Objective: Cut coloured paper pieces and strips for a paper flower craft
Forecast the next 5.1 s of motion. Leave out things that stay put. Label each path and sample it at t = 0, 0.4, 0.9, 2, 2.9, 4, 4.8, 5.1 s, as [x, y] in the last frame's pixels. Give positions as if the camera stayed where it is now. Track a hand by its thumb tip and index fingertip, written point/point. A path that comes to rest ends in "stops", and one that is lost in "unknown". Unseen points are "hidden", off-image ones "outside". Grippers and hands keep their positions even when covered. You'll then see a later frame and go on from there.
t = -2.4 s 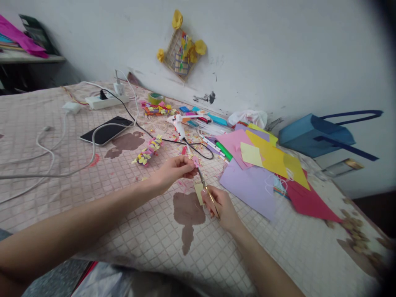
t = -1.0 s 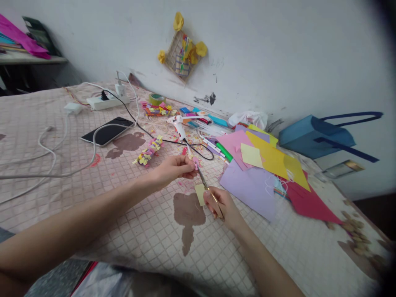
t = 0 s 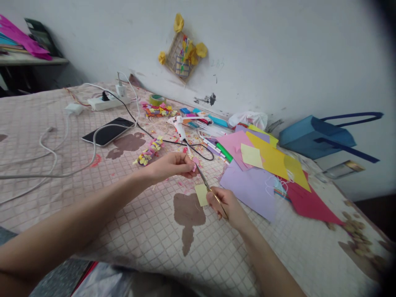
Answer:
gold-handled scissors: [209, 188] [209, 189] [209, 190] [215, 182] [216, 182] [205, 187] stops
small pink paper piece: [194, 167] [195, 169] [194, 171] [198, 175] [206, 186] [197, 165] stops
left hand: [197, 169]/[193, 170] [197, 170]/[193, 172] [195, 172]/[192, 172] [200, 175]/[197, 176] [207, 187]/[204, 187] [198, 167]/[193, 170] stops
right hand: [207, 192]/[214, 207] [207, 194]/[212, 208] [208, 194]/[214, 208] [208, 187]/[206, 195] [206, 188]/[206, 192] [201, 191]/[204, 204] stops

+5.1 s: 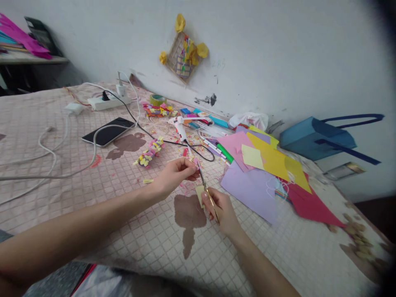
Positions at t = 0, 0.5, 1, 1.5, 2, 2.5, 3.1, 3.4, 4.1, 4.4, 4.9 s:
gold-handled scissors: [205, 188] [206, 189] [218, 185] [211, 188] [209, 190] stops
right hand: [202, 193]/[205, 206] [203, 193]/[207, 207] [213, 187]/[219, 197] [208, 191]/[209, 204] [205, 194]/[208, 207] [205, 194]/[209, 208] [205, 194]/[210, 207] [205, 194]/[209, 208] [206, 195]/[213, 209] stops

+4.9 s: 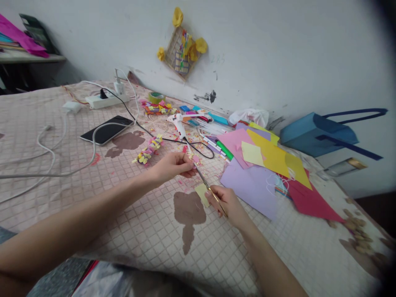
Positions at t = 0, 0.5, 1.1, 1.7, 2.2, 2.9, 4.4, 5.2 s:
gold-handled scissors: [209, 188] [226, 175] [216, 178] stops
small pink paper piece: [194, 165] [193, 165] [200, 179] [203, 183] [203, 185] [203, 185] [168, 161] [163, 158]
left hand: [196, 167]/[192, 168] [195, 167]/[193, 169] [202, 181]/[200, 184] [206, 184]/[201, 188] [204, 185]/[201, 187] [206, 186]/[201, 189] [170, 162]/[166, 164] [166, 158]/[162, 160]
right hand: [205, 192]/[214, 205] [223, 182]/[228, 187] [213, 183]/[209, 182] [209, 187]/[206, 191] [206, 187]/[205, 190] [205, 187]/[204, 191] [185, 179]/[183, 181] [174, 130]/[179, 130]

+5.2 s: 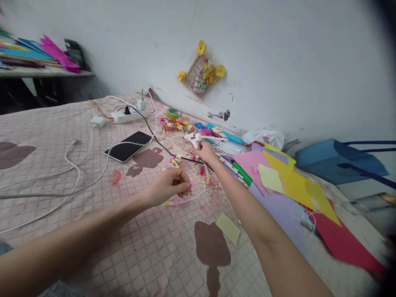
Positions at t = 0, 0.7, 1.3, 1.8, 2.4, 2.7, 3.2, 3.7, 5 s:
small pink paper piece: [189, 186] [192, 182] [206, 179] [206, 179] [204, 179] [200, 181] [194, 183] [194, 184] [188, 190]
white hot glue gun: [196, 140] [235, 153] [221, 158] [217, 162] [218, 163] [237, 172] [240, 185] [238, 185] [201, 143]
left hand: [193, 185]/[189, 187] [194, 185]/[193, 183] [205, 180]/[203, 181] [209, 182]/[206, 180] [200, 181]/[202, 185] [190, 179]/[195, 180] [188, 184]/[193, 186] [187, 185]/[194, 187] [190, 193]/[186, 194]
right hand: [192, 149]/[197, 149] [233, 163]/[235, 173] [214, 176]/[215, 172] [211, 179]/[212, 177] [213, 177]/[213, 176] [239, 180]/[229, 192] [246, 196]/[244, 215] [244, 196]/[243, 213] [201, 155]/[203, 148]

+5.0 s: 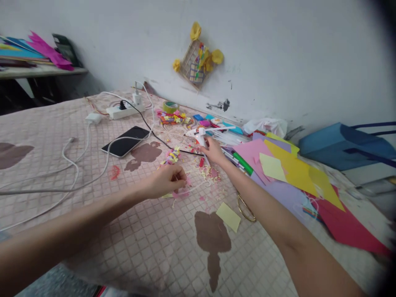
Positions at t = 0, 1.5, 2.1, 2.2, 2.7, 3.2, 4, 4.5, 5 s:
small pink paper piece: [186, 181] [195, 187] [196, 187] [196, 187] [195, 187] [196, 186] [192, 189] [191, 189] hidden
left hand: [188, 184]/[184, 185] [194, 192]/[192, 192] [196, 191]/[191, 192] [196, 191]/[191, 193] [196, 190]/[194, 191] [200, 189]/[191, 194] [197, 192]/[189, 194] [189, 185]/[190, 181] [203, 192]/[202, 196]
right hand: [200, 147]/[202, 139] [199, 188]/[200, 190] [201, 186]/[200, 188] [201, 186]/[201, 187] [202, 185]/[201, 186] [201, 186]/[201, 186] [206, 183]/[200, 182] stops

